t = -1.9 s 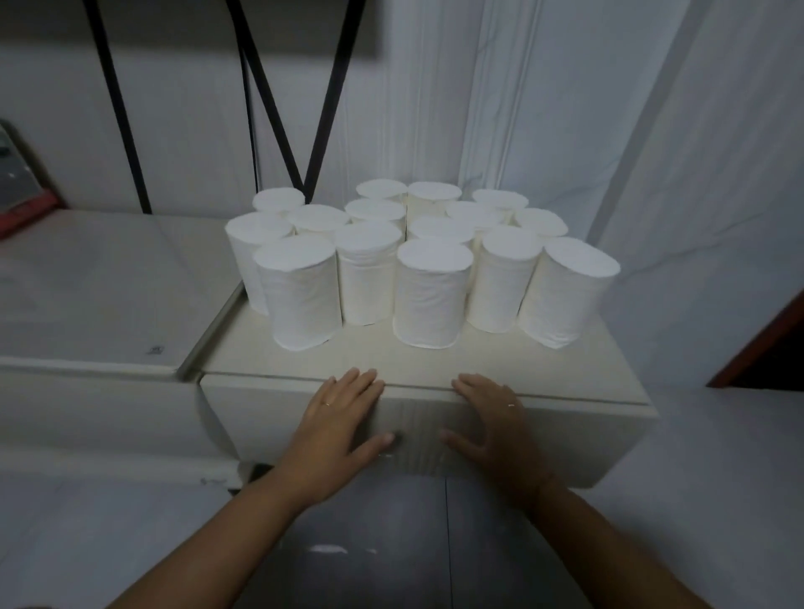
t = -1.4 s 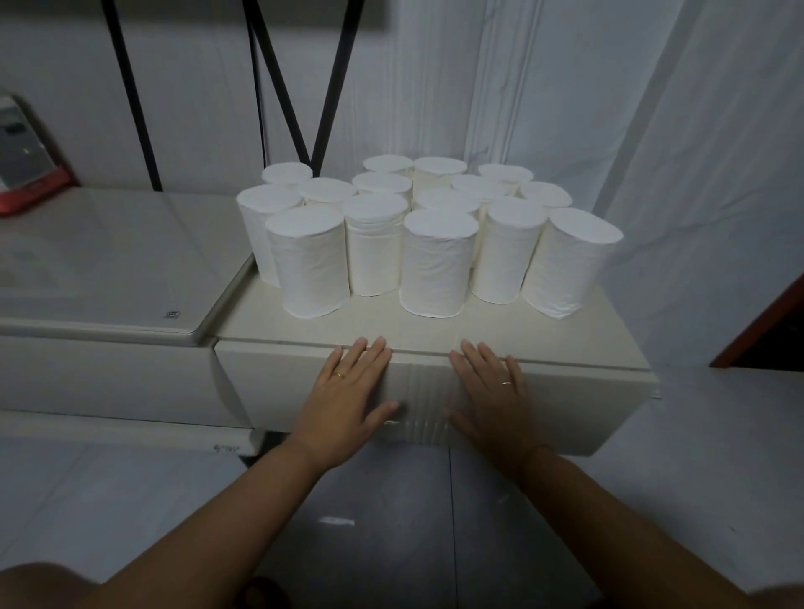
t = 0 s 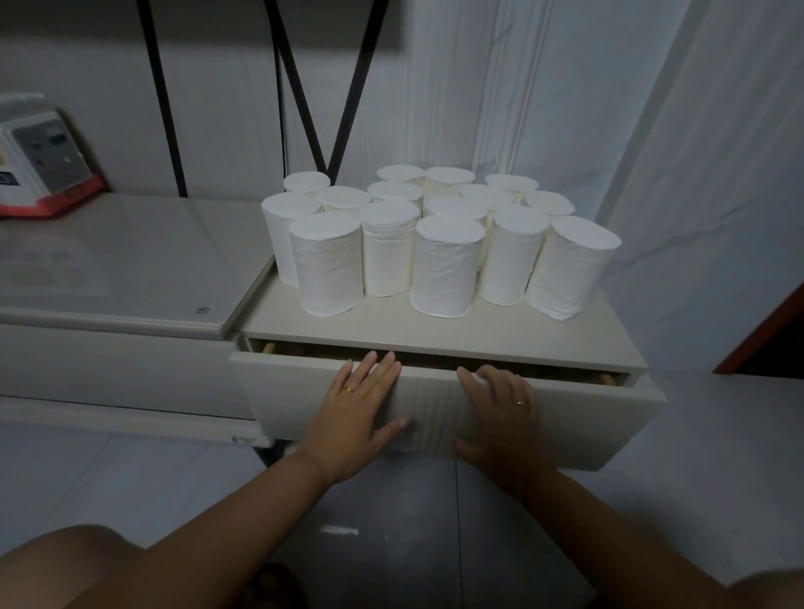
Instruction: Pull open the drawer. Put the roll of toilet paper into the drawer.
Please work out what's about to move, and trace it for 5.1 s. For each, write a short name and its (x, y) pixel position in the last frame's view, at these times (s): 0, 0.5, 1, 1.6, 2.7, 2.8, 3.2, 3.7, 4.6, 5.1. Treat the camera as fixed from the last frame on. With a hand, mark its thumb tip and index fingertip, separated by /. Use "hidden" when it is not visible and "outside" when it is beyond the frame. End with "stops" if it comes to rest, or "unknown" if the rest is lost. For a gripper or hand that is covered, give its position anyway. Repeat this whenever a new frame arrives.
wooden drawer with grey front: (440, 408) (441, 437) (439, 464) (439, 492) (425, 481) stops
white toilet paper roll: (328, 262) (328, 262) (328, 262) (328, 262) (328, 262) (328, 262) (326, 256) (321, 300) (350, 410) (351, 418)
left hand: (407, 416)/(398, 357) (403, 490)/(393, 412) (395, 585)/(391, 484) outside/(388, 543) (324, 338)/(313, 307) (317, 309)/(299, 281) (330, 268)/(306, 248) (328, 317)/(300, 268) (346, 441)/(343, 375) (346, 443)/(345, 380)
right hand: (451, 440)/(464, 375) (447, 521)/(471, 433) (447, 604)/(466, 502) outside/(470, 567) (331, 351)/(375, 297) (326, 321)/(373, 276) (322, 290)/(353, 251) (332, 327)/(356, 286) (358, 432)/(369, 377) (357, 438)/(368, 383)

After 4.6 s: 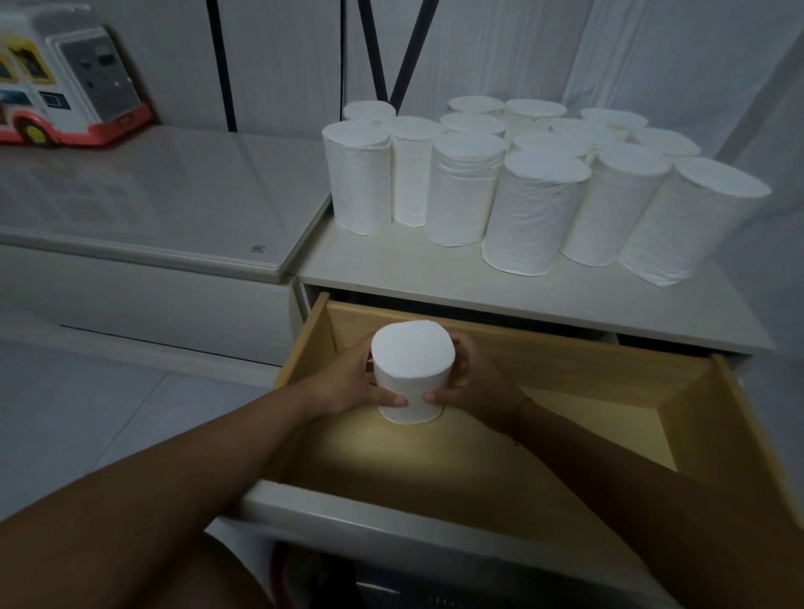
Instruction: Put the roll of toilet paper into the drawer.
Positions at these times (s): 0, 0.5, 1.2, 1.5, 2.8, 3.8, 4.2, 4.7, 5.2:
white toilet paper roll: (412, 369) (413, 377) (390, 368) (361, 350) (356, 340) stops
white toilet paper roll: (533, 212) (533, 212) (533, 212) (533, 212) (536, 205) (437, 364) (436, 382) (441, 385) (421, 398)
left hand: (407, 401)/(403, 331) (407, 404)/(406, 336) (345, 351)/(329, 298) (346, 348)/(332, 299) (373, 365)/(372, 308) (376, 364)/(371, 309) (373, 363)/(371, 309) (372, 365)/(370, 311) (350, 335)/(362, 309)
right hand: (420, 393)/(433, 335) (419, 400)/(431, 342) (389, 351)/(404, 340) (359, 330)/(378, 336) (486, 198)/(589, 190) (420, 406)/(445, 321) (419, 417)/(444, 340) (445, 414)/(442, 343) (420, 382)/(420, 369)

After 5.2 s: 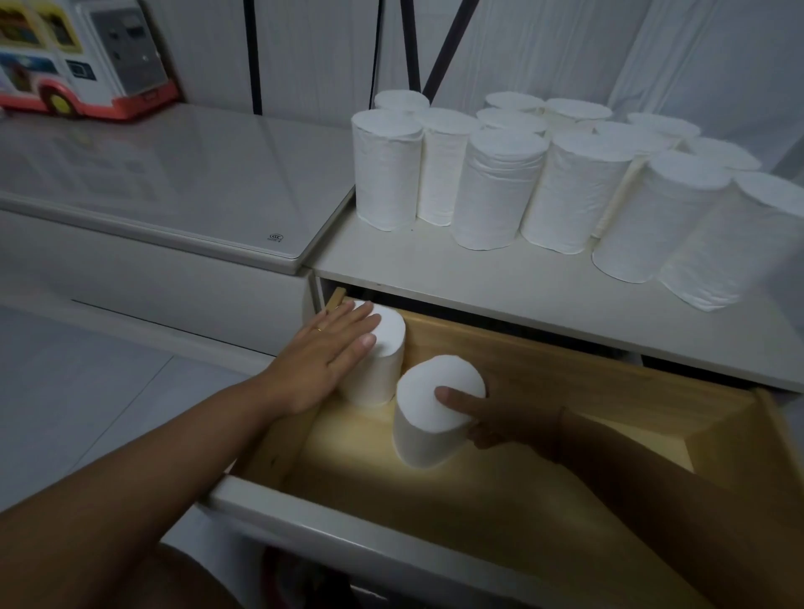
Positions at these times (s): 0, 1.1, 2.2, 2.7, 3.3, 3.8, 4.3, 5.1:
white toilet paper roll: (436, 409) (347, 402) stops
white toilet paper roll: (498, 188) (498, 188) (499, 188) (499, 190) (466, 321) (443, 399) (448, 413) (412, 470)
left hand: (366, 337)/(380, 309) (344, 316)/(363, 300) (367, 329)/(375, 306) (367, 338)/(376, 306) stops
right hand: (436, 393)/(437, 378) (356, 370)/(372, 388) (456, 199)/(537, 177) (456, 205)/(531, 179) (434, 389)/(474, 293) (427, 455)/(450, 366) (490, 385)/(471, 367) (424, 441)/(433, 455)

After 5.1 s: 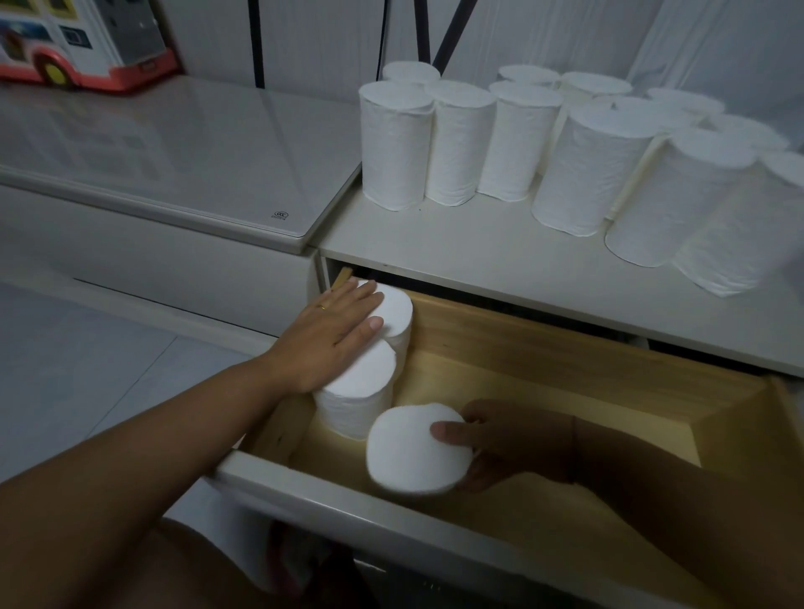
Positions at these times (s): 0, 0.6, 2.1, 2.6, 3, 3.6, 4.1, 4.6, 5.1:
white toilet paper roll: (418, 452) (329, 442) stops
white toilet paper roll: (396, 146) (396, 146) (379, 152) (382, 164) (412, 216) (466, 356) (461, 369) (451, 368) (441, 350)
right hand: (432, 424)/(440, 437) (351, 425)/(352, 444) (373, 180)/(414, 148) (354, 190)/(403, 139) (384, 254)/(427, 181) (444, 403)/(472, 322) (460, 408)/(486, 304) (445, 397)/(437, 310) (432, 364)/(465, 305)

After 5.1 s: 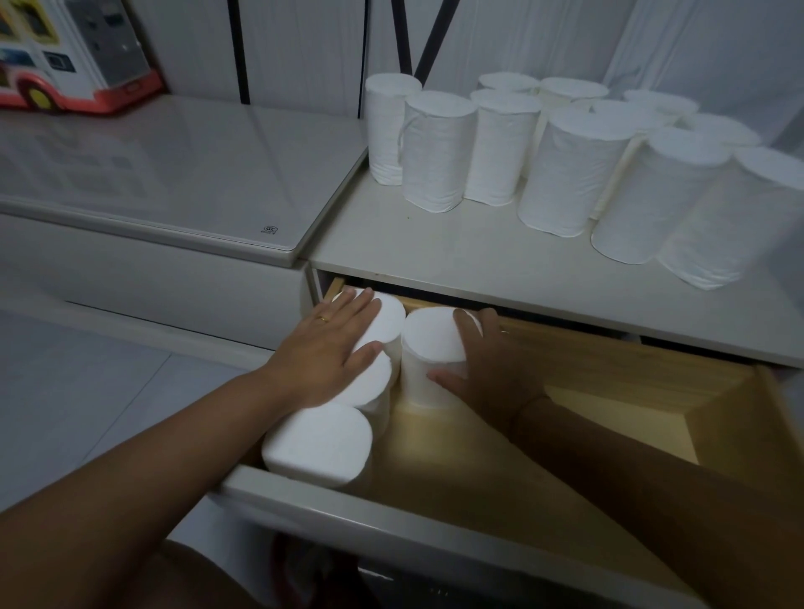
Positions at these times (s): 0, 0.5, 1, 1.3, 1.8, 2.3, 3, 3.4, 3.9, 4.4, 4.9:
white toilet paper roll: (437, 152) (437, 152) (437, 152) (437, 152) (416, 152) (410, 156) (508, 244) (552, 370) (525, 404) (516, 411) (477, 423)
left hand: (376, 341)/(376, 292) (377, 340)/(380, 291) (419, 297)/(415, 245) (428, 300)/(418, 250) (427, 298)/(417, 247) (427, 298)/(417, 249) (436, 323)/(426, 265) (428, 352)/(433, 302) stops
right hand: (427, 371)/(457, 310) (428, 370)/(465, 325) (437, 339)/(458, 310) (442, 222)/(471, 188) (422, 181)/(441, 176) (386, 178)/(434, 130) (481, 285)/(523, 210) (527, 428)/(556, 328) (510, 456)/(536, 363) (521, 444)/(505, 351) (484, 422)/(487, 379)

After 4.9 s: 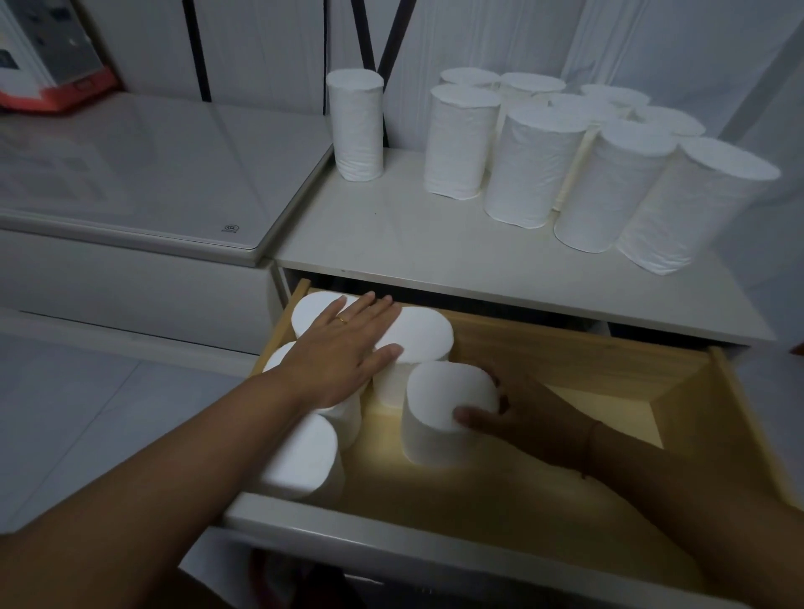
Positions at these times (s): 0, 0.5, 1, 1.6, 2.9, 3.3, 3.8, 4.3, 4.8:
white toilet paper roll: (446, 413) (421, 413) (399, 411) stops
white toilet paper roll: (357, 124) (357, 124) (357, 124) (357, 124) (367, 148) (427, 203) (534, 327) (505, 383) (518, 394)
left hand: (396, 343)/(400, 297) (392, 338)/(396, 294) (396, 340)/(396, 294) (368, 282)/(355, 233) (373, 251)/(361, 219) (381, 283)/(371, 237) (415, 350)/(416, 300) stops
right hand: (451, 412)/(456, 370) (436, 391)/(429, 395) (407, 390)/(406, 385) (402, 228)/(413, 228) (343, 181)/(377, 141) (396, 243)/(427, 186) (508, 397)/(525, 320) (494, 431)/(508, 351) (529, 443)/(511, 371)

